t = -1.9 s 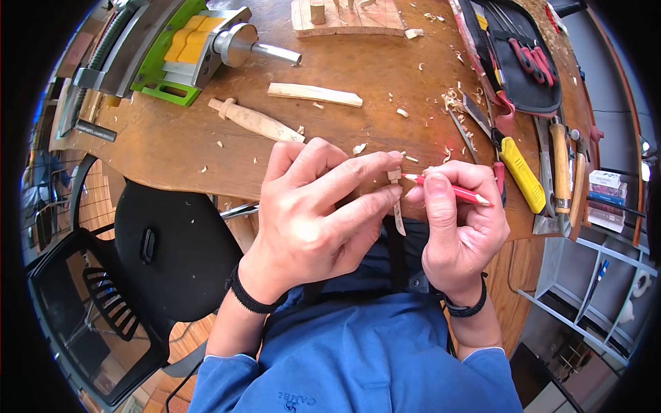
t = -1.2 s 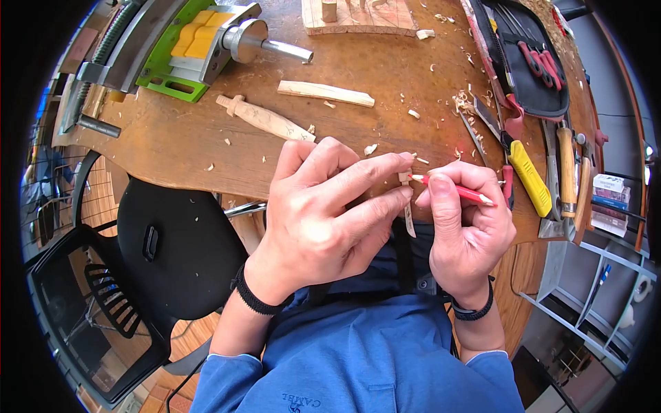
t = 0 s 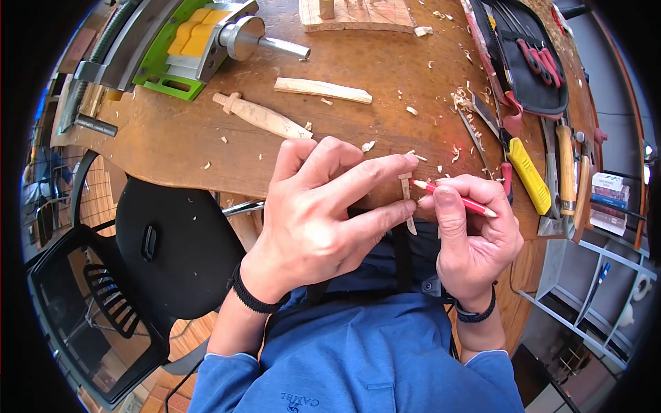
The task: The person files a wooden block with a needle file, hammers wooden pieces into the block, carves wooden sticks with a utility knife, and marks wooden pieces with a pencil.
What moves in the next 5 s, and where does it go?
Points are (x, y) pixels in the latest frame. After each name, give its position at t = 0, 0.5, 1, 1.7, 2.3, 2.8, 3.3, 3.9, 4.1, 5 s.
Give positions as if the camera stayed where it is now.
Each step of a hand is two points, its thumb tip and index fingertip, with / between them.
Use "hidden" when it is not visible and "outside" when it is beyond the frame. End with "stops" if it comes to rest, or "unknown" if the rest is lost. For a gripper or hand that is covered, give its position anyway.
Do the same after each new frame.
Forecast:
red pencil: (461, 200) (454, 203) (460, 187) (467, 167) stops
small thin curved wooden stick: (407, 198) (407, 199) (410, 206) (417, 190) (413, 185) stops
needle file with red and black handle: (481, 153) (481, 153) (481, 153) (488, 173) (422, 230) (401, 212) stops
left hand: (383, 224)/(410, 206) (382, 226)/(412, 205) (380, 213)/(412, 190) (386, 205)/(393, 191) (380, 202)/(386, 190) (376, 197)/(383, 190) (373, 196)/(381, 191) stops
right hand: (435, 189)/(440, 184) (427, 190)/(433, 186) (461, 196)/(471, 177) (497, 208)/(507, 185) (431, 262)/(438, 236) (413, 265)/(413, 224) (416, 263)/(416, 225) (424, 268)/(424, 225) (416, 264)/(413, 220) (415, 267)/(416, 220)

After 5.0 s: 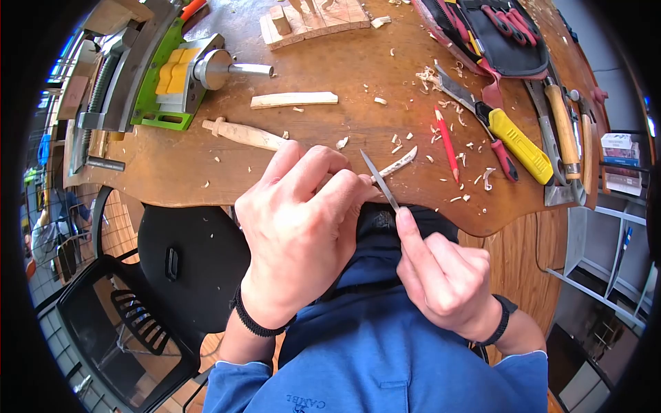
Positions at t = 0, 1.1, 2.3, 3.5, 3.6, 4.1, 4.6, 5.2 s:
needle file with red and black handle: (395, 204) (395, 206) (397, 203) (396, 189) (407, 203) (403, 189) (399, 207) (401, 197)
right hand: (413, 254)/(401, 206) (418, 254)/(402, 206) (420, 255)/(405, 202) (420, 248)/(405, 195) (427, 255)/(413, 205) (426, 250)/(410, 196) (421, 252)/(406, 207) (419, 245)/(408, 206)

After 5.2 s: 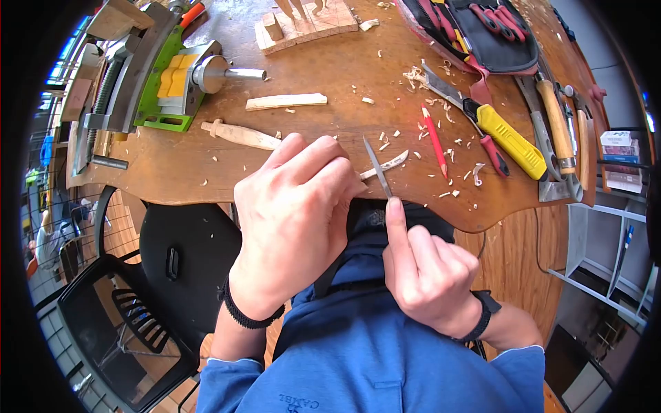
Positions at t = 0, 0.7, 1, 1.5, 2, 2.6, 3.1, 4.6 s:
small thin curved wooden stick: (382, 167) (382, 166) (383, 168) (382, 168) (381, 167) (383, 166) (378, 170) (381, 145)
needle file with red and black handle: (388, 192) (395, 197) (394, 188) (384, 197) (396, 184) (379, 197) (419, 185) (541, 123)
left hand: (336, 189)/(337, 190) (344, 188)/(337, 190) (344, 189)/(338, 190) (341, 189)/(337, 189) (340, 191)/(336, 191) (345, 189)/(337, 189) (346, 180)/(344, 175) (335, 165)/(332, 143)
right hand: (410, 241)/(396, 201) (416, 251)/(402, 198) (413, 245)/(401, 194) (406, 253)/(392, 200) (416, 240)/(403, 191) (411, 243)/(394, 196) (428, 229)/(426, 189) (543, 163)/(551, 131)

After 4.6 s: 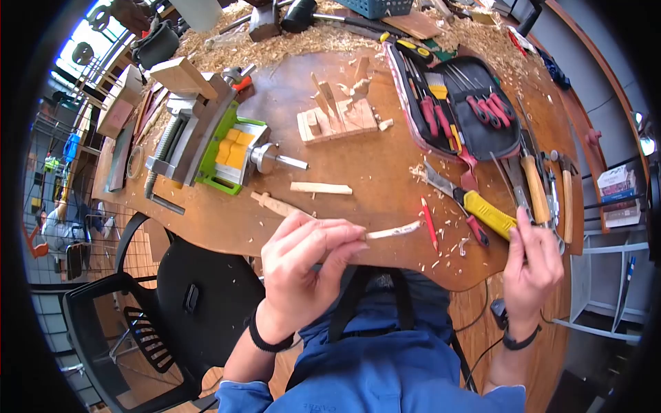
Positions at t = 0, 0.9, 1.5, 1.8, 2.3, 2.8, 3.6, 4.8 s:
red pencil: (430, 224) (428, 214) (462, 251) (441, 244) (421, 241) (421, 240) (422, 240) (422, 247)
small thin curved wooden stick: (388, 233) (382, 248) (385, 249) stops
needle file with red and black handle: (514, 200) (498, 201) stops
left hand: (358, 244)/(358, 231) (363, 233)/(371, 232) (356, 247)/(374, 234) (354, 248)/(380, 235) stops
right hand: (516, 232)/(519, 207) (433, 229)/(433, 197) (444, 252)/(449, 245) (424, 245)/(423, 240) (404, 239)/(403, 236) (404, 237)/(404, 236) (407, 237)/(405, 238) (403, 253)/(404, 239)

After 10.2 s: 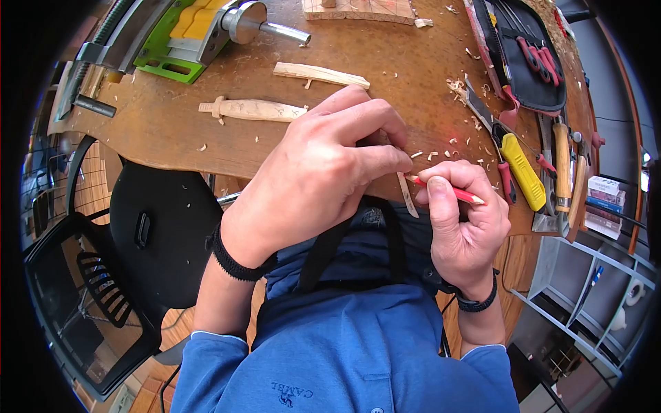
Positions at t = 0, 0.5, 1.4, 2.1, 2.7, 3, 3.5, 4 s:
red pencil: (453, 192) (450, 191) hidden (453, 195) (466, 201) (460, 199) (456, 200) (453, 200)

